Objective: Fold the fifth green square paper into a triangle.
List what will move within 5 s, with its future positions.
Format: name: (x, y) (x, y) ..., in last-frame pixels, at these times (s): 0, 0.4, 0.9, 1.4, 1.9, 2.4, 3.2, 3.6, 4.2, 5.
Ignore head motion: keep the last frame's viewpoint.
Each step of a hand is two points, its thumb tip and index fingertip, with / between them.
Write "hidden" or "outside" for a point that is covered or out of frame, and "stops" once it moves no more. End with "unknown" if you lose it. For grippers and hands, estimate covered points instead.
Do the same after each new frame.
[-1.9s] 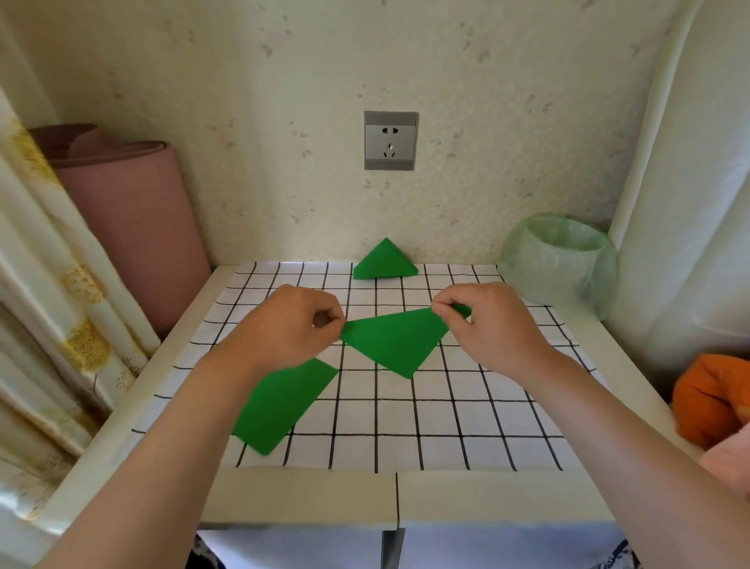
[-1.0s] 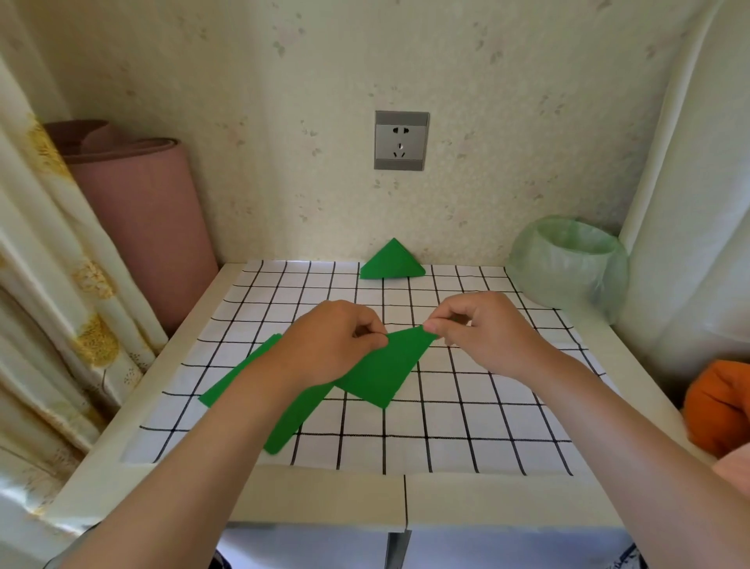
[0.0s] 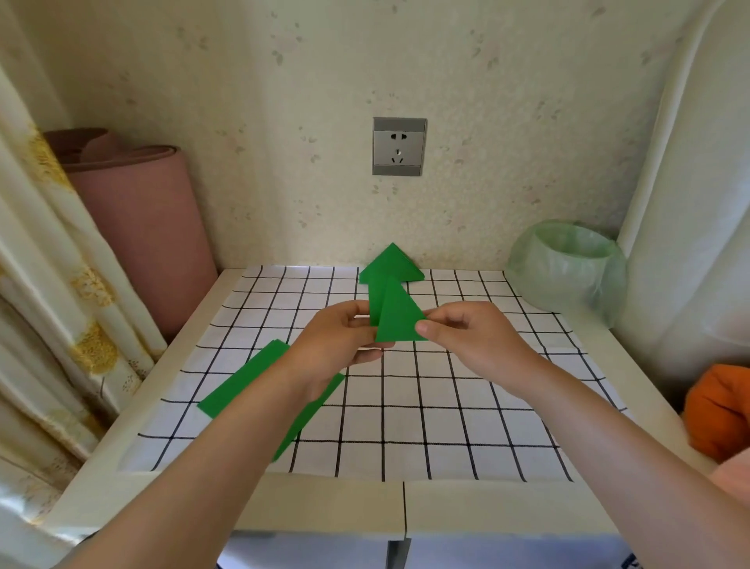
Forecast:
green square paper: (395, 314) (401, 330) (409, 337) (418, 345) (423, 362) (417, 408) (423, 414) (434, 408) stops
left hand: (389, 331)/(393, 313) (390, 310)/(395, 304) (388, 321)/(392, 288) (387, 319)/(391, 307) (388, 336)/(393, 330) (389, 386)/(395, 387) (424, 408)/(416, 402) (427, 412)/(431, 412) (451, 451)/(447, 411) (445, 442)/(445, 431)
right hand: (416, 325)/(414, 330) (421, 330)/(422, 320) (429, 319)/(425, 326) (428, 322)/(424, 330) (424, 339)/(422, 343) (413, 386)/(425, 389) (423, 405)/(423, 406) (458, 430)/(432, 430) (473, 409)/(454, 405) (476, 415)/(455, 421)

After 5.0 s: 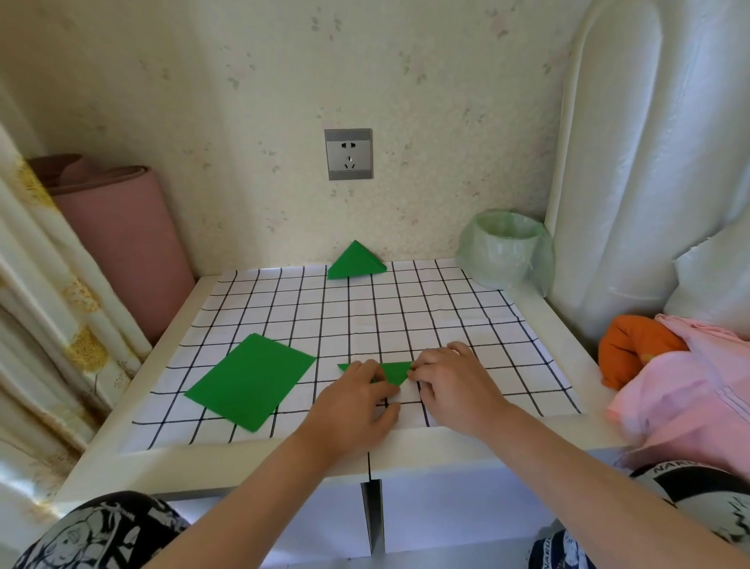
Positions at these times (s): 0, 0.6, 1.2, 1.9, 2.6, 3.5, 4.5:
green square paper: (393, 373) (387, 376) (388, 380) (372, 358) (358, 342) (356, 359) (350, 311)
left hand: (398, 397)/(401, 392) (387, 393)/(383, 403) (397, 389)/(392, 369) (365, 333)/(369, 338) (346, 316)/(353, 323) (361, 331)/(370, 339) (332, 302)/(337, 315)
right hand: (425, 376)/(411, 385) (421, 378)/(412, 382) (394, 379)/(394, 373) (389, 330)/(385, 339) (400, 321)/(398, 328) (371, 333)/(372, 345) (370, 310)/(366, 310)

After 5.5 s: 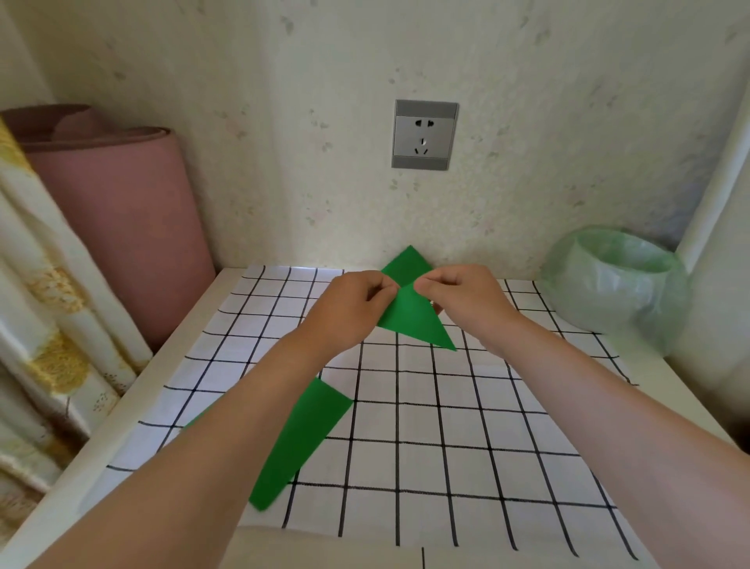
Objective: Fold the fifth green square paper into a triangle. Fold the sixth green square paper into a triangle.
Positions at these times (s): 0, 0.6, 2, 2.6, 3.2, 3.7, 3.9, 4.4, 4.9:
green square paper: (414, 317) (419, 313) (407, 276) stops
green square paper: (299, 434) (299, 434) (299, 434) (299, 434) (299, 434) (289, 414) (290, 412) (288, 406) (286, 401)
left hand: (394, 289)/(401, 300) (370, 303)/(368, 323) (380, 281)/(380, 265) (376, 281)/(382, 269) (350, 314)/(352, 293) (277, 470)/(274, 379) (278, 470)/(275, 383) (271, 428)/(275, 376) (239, 432)/(259, 401)
right hand: (417, 281)/(411, 286) (422, 278)/(418, 278) (429, 288)/(433, 284) (428, 284)/(440, 274) (371, 327)/(363, 314) (280, 466)/(289, 387) (277, 461)/(286, 388) (260, 467)/(281, 390) (259, 426)/(277, 406)

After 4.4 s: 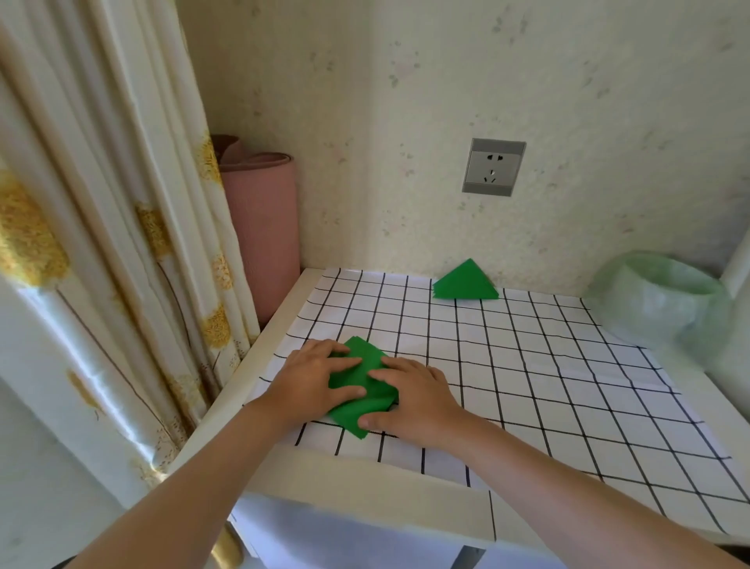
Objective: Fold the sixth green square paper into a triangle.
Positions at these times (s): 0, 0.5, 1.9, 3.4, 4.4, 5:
green square paper: (361, 386) (361, 380) (478, 396) (486, 367) (487, 386) (484, 406)
left hand: (368, 390)/(362, 355) (341, 392)/(356, 370) (469, 402)/(466, 404) (498, 355)/(495, 322) (502, 355)/(510, 341) (491, 384)/(482, 385)
right hand: (358, 420)/(367, 366) (364, 385)/(368, 376) (485, 369)/(496, 400) (506, 349)/(503, 355) (508, 353)/(508, 368) (506, 377)/(503, 390)

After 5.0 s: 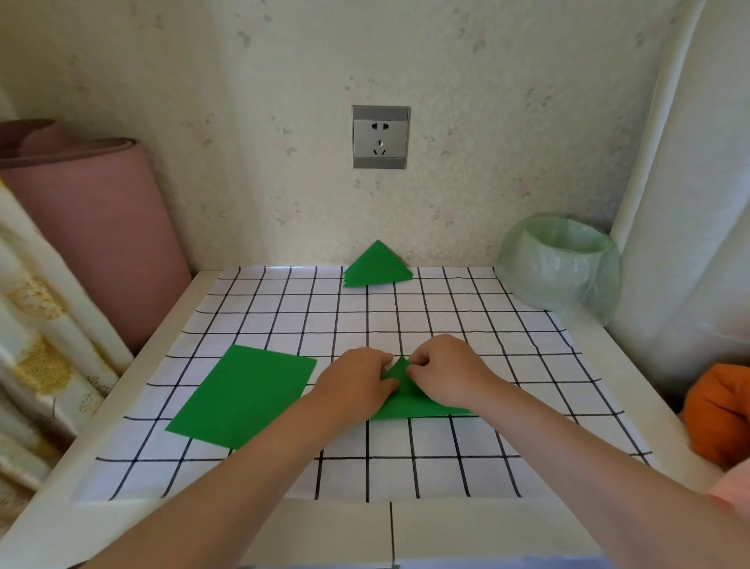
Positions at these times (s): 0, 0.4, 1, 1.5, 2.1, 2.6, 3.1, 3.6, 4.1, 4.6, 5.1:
green square paper: (405, 394) (403, 396) (414, 401) (402, 397) (400, 399) (401, 405) (398, 407) (405, 399) (417, 404) (431, 405) (422, 399)
left hand: (396, 377)/(389, 379) (401, 378)/(393, 340) (400, 383)/(416, 386) (398, 433)/(407, 436) (416, 452)/(412, 448) (368, 442)/(353, 451) (334, 436)/(320, 442) (415, 458)/(405, 432) (436, 458)/(440, 414) (423, 434)/(427, 390) (416, 419)/(411, 394)
right hand: (412, 367)/(410, 381) (401, 367)/(405, 351) (411, 370)/(401, 377) (415, 375)/(405, 383) (435, 447)/(438, 457) (437, 446)/(433, 443) (436, 443)/(434, 445) (431, 440)/(436, 448) (468, 442)/(459, 445) (495, 426)/(496, 428) (431, 424)/(424, 401)

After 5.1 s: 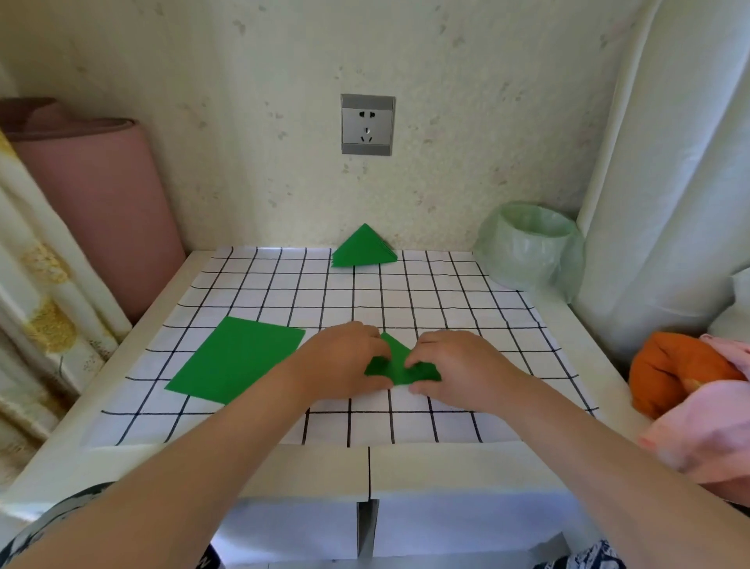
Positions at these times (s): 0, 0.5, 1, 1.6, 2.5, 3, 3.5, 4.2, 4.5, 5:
green square paper: (400, 363) (389, 333) (374, 342) (345, 316) (371, 312) (377, 309) (356, 314) (364, 287) (360, 285) (367, 296)
left hand: (394, 379)/(391, 359) (376, 321)/(381, 327) (374, 312)/(379, 319) (331, 299)/(335, 308) (330, 307)/(334, 316) (325, 278)/(332, 263) (337, 290)/(342, 300) (352, 302)/(357, 289) (360, 301)/(360, 273) (354, 282)/(361, 274)
right hand: (407, 383)/(402, 364) (402, 323)/(392, 324) (385, 313)/(383, 319) (428, 292)/(426, 300) (402, 287)/(396, 293) (410, 293)/(404, 298) (411, 284)/(407, 289) (382, 304)/(381, 296) (386, 292)/(382, 296) (390, 294)/(393, 277)

